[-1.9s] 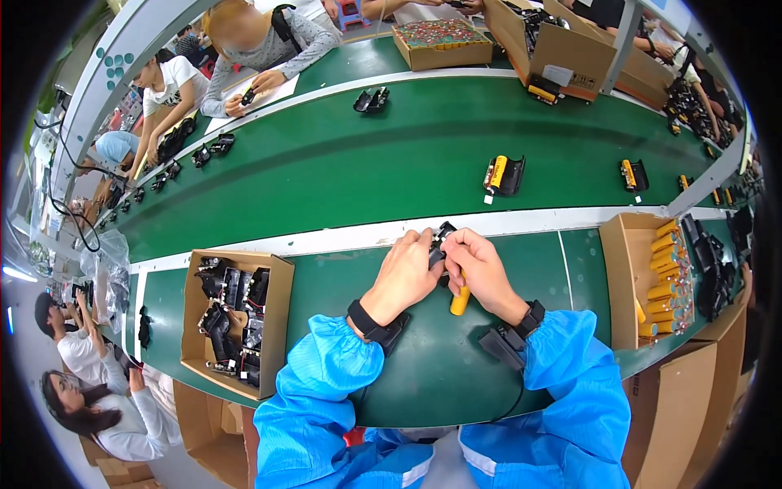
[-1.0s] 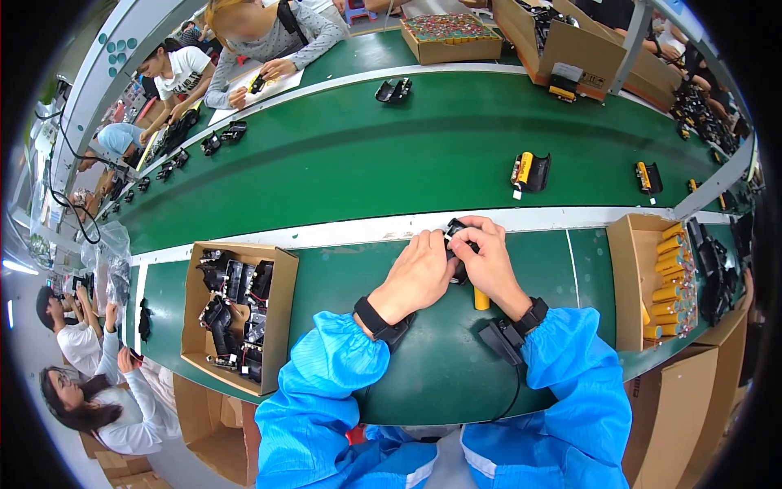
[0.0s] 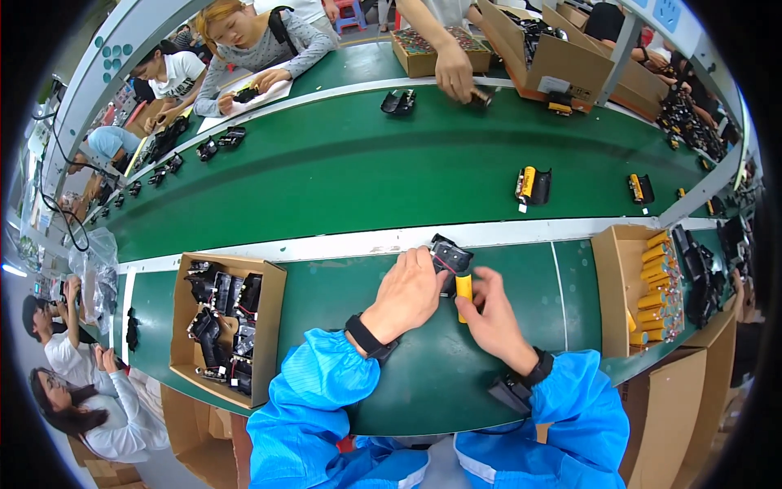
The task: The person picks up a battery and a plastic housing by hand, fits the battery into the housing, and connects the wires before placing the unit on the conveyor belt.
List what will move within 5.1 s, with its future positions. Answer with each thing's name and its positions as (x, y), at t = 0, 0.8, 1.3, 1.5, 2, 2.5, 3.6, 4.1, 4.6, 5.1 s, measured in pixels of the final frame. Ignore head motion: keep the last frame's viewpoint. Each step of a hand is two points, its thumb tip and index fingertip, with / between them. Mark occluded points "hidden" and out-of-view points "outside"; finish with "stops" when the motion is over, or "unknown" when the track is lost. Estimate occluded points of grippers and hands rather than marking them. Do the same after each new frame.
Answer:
black plastic housing: (448, 259) (436, 254) (415, 257) (413, 259) (400, 259) (403, 259) (485, 274) (445, 184) (455, 167) (455, 167)
yellow cylindrical battery: (464, 297) (452, 259) (433, 263) (432, 262) (409, 261) (407, 255) (470, 258) (436, 171) (447, 161) (447, 161)
black plastic housing: hidden (316, 110) (316, 110) (316, 110) (316, 110) (316, 110) (316, 110) (316, 110) (316, 110) (365, 108)
yellow cylindrical battery: hidden hidden hidden hidden hidden hidden hidden (625, 303) (518, 280) (503, 267)
left hand: (442, 277)/(424, 256) (435, 280)/(422, 257) (415, 281)/(422, 256) (413, 281)/(420, 264) (401, 280)/(402, 261) (411, 264)/(407, 251) (413, 268)/(412, 253) (422, 172)/(419, 160) (375, 122)/(359, 113) (365, 120)/(352, 110)
right hand: (463, 292)/(467, 278) (443, 278)/(447, 254) (425, 276)/(425, 258) (421, 277)/(429, 249) (408, 279)/(419, 243) (401, 281)/(421, 238) (583, 273)/(581, 262) (622, 305)/(624, 297) (505, 281)/(497, 272) (490, 271)/(481, 281)

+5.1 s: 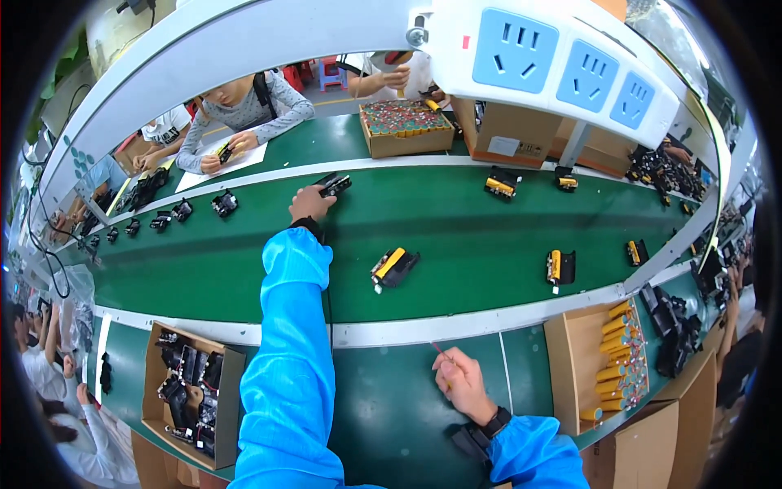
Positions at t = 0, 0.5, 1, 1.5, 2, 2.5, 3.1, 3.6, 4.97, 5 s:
black plastic housing: (334, 186) (383, 356) (391, 356) (388, 361) (392, 351) (394, 348) (395, 347) (394, 351) (383, 345) (383, 345)
yellow cylindrical battery: (447, 370) (427, 384) hidden hidden hidden (374, 416) (374, 416) (374, 416) (344, 372) (343, 372)
left hand: (334, 198)/(322, 186) (355, 360)/(378, 345) (386, 361)/(359, 337) (380, 382)/(370, 324) (392, 369)/(380, 331) (390, 366)/(381, 332) (389, 366)/(382, 337) (391, 369)/(381, 337) (379, 358)/(364, 334) (379, 357)/(364, 334)
right hand: (444, 360)/(435, 369) (436, 322)/(420, 321) (402, 350)/(400, 351) (395, 358)/(398, 354) (394, 358)/(393, 357) (391, 353)/(391, 349) (391, 349)/(388, 346) (388, 349)/(387, 349) (394, 361)/(388, 336) (392, 361)/(387, 335)

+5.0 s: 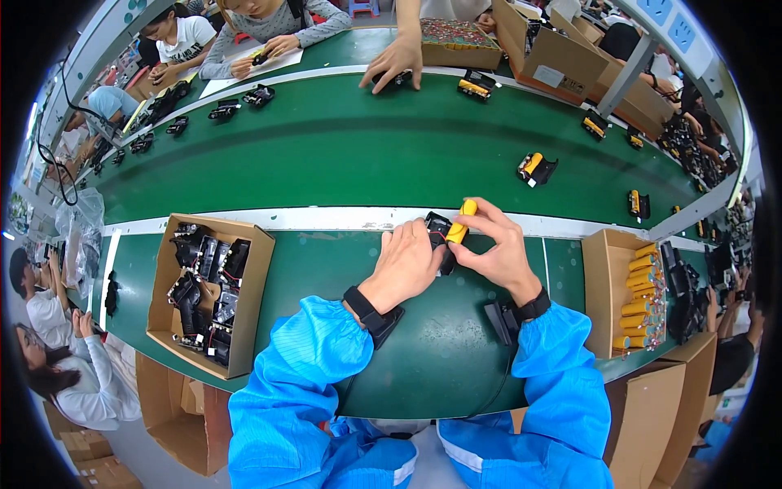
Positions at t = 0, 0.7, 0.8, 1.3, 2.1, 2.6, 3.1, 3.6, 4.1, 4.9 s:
black plastic housing: (440, 238) (425, 237) (423, 238) (411, 237) (405, 230) (425, 228) (488, 248) (432, 147) (447, 140) (447, 140)
yellow cylindrical battery: (462, 222) (435, 234) (432, 235) (416, 235) (408, 226) (435, 224) (474, 233) (422, 141) (438, 136) (438, 136)
black plastic housing: hidden hidden hidden hidden (348, 80) (348, 80) (348, 80) (348, 80) (348, 80) (407, 186)
yellow cylindrical battery: hidden hidden hidden hidden hidden hidden hidden (642, 329) (433, 281) (454, 237)
left hand: (436, 251)/(421, 225) (408, 271)/(417, 236) (405, 270)/(418, 238) (397, 268)/(408, 247) (394, 266)/(401, 240) (400, 248)/(390, 238) (395, 240)/(374, 231) (405, 147)/(386, 150) (346, 105)/(346, 84) (367, 200)/(395, 185)
right hand: (454, 252)/(453, 223) (421, 256)/(424, 229) (421, 255)/(425, 227) (415, 261)/(416, 232) (401, 260)/(412, 229) (391, 261)/(408, 227) (598, 307)/(611, 287) (636, 338)/(647, 332) (437, 269)/(442, 270) (449, 212)/(438, 203)

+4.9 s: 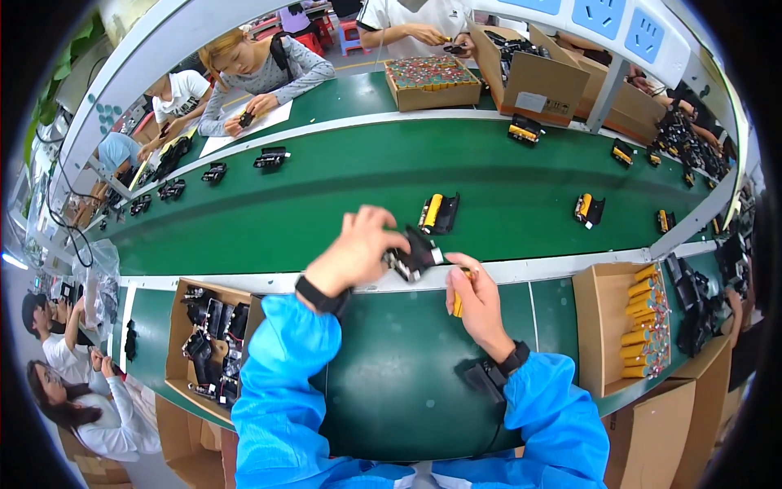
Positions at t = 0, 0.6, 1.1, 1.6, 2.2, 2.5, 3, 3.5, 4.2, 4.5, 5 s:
black plastic housing: (413, 254) (398, 303) (390, 306) (393, 306) (406, 298) (412, 307) (413, 306) (415, 311) (401, 295) (392, 292) (382, 292)
yellow cylindrical battery: (462, 293) (452, 312) (441, 331) (442, 335) (443, 340) (432, 332) (440, 345) (440, 345) (436, 281) (416, 286) (386, 294)
left hand: (378, 261)/(404, 245) (420, 313)/(416, 308) (414, 294)/(411, 287) (414, 300)/(412, 286) (401, 305)/(384, 270) (410, 317)/(402, 282) (413, 317)/(406, 291) (415, 324)/(407, 290) (403, 309)/(385, 278) (399, 309)/(379, 279) (379, 319)/(378, 283)
right hand: (455, 272)/(445, 262) (414, 313)/(406, 299) (425, 302)/(420, 307) (431, 301)/(422, 309) (424, 295)/(422, 301) (422, 291)/(423, 289) (418, 300)/(417, 296) (418, 303)/(417, 300) (444, 292)/(438, 272) (417, 304)/(417, 279) (387, 309)/(386, 290)

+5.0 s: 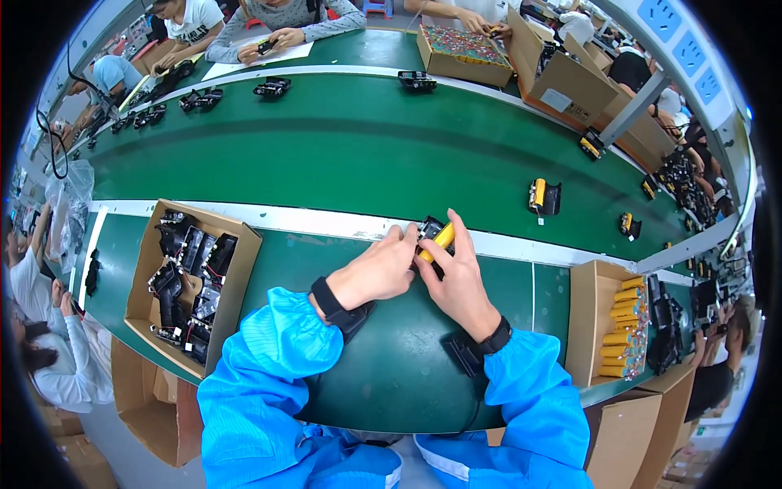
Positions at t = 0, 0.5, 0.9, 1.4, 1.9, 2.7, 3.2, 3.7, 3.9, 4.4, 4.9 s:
black plastic housing: (431, 240) (421, 234) (406, 231) (405, 222) (454, 238) (471, 167) stops
yellow cylindrical battery: (437, 242) (430, 234) (414, 233) (410, 218) (437, 225) (468, 163) stops
black plastic housing: hidden (358, 81) (358, 81) (358, 81) (358, 81) (358, 81) (407, 100) (411, 278) hidden hidden hidden
yellow cylindrical battery: hidden hidden hidden hidden hidden (649, 387) (567, 386) (447, 301) (479, 254) (514, 209) (526, 225)
left hand: (408, 269)/(412, 230) (396, 262)/(407, 244) (390, 255)/(403, 230) (399, 240)/(387, 232) (397, 238)/(385, 217) (378, 105)/(362, 85) (390, 117)/(389, 103) (393, 252)/(406, 230) (418, 228)/(406, 224) (458, 182)/(447, 175) (458, 181)/(448, 177)
right hand: (423, 259)/(427, 238) (410, 255)/(425, 226) (397, 253)/(412, 222) (390, 255)/(410, 217) (570, 321)/(576, 304) (684, 394)/(681, 387) (585, 353)/(577, 351) (472, 230)/(465, 241) (495, 189)/(486, 197) (522, 167)/(529, 179) (531, 181)/(524, 172)

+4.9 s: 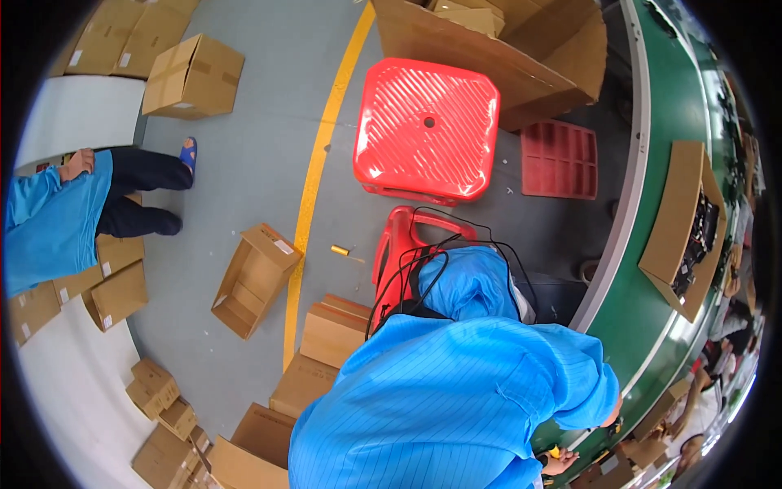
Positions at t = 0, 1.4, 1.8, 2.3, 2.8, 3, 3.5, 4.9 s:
yellow cylindrical battery: (555, 454) hidden hidden (603, 430) (604, 426) (604, 426) (604, 426) (618, 423)
left hand: (600, 417)/(603, 409) (597, 393)/(612, 389) (598, 389)/(612, 385) stops
right hand: (575, 457)/(580, 452) (603, 402)/(603, 403) (604, 395)/(604, 395) (606, 404)/(605, 402) (603, 393)/(602, 387) (605, 389)/(603, 385) (606, 396)/(608, 399) (592, 400)/(603, 403)

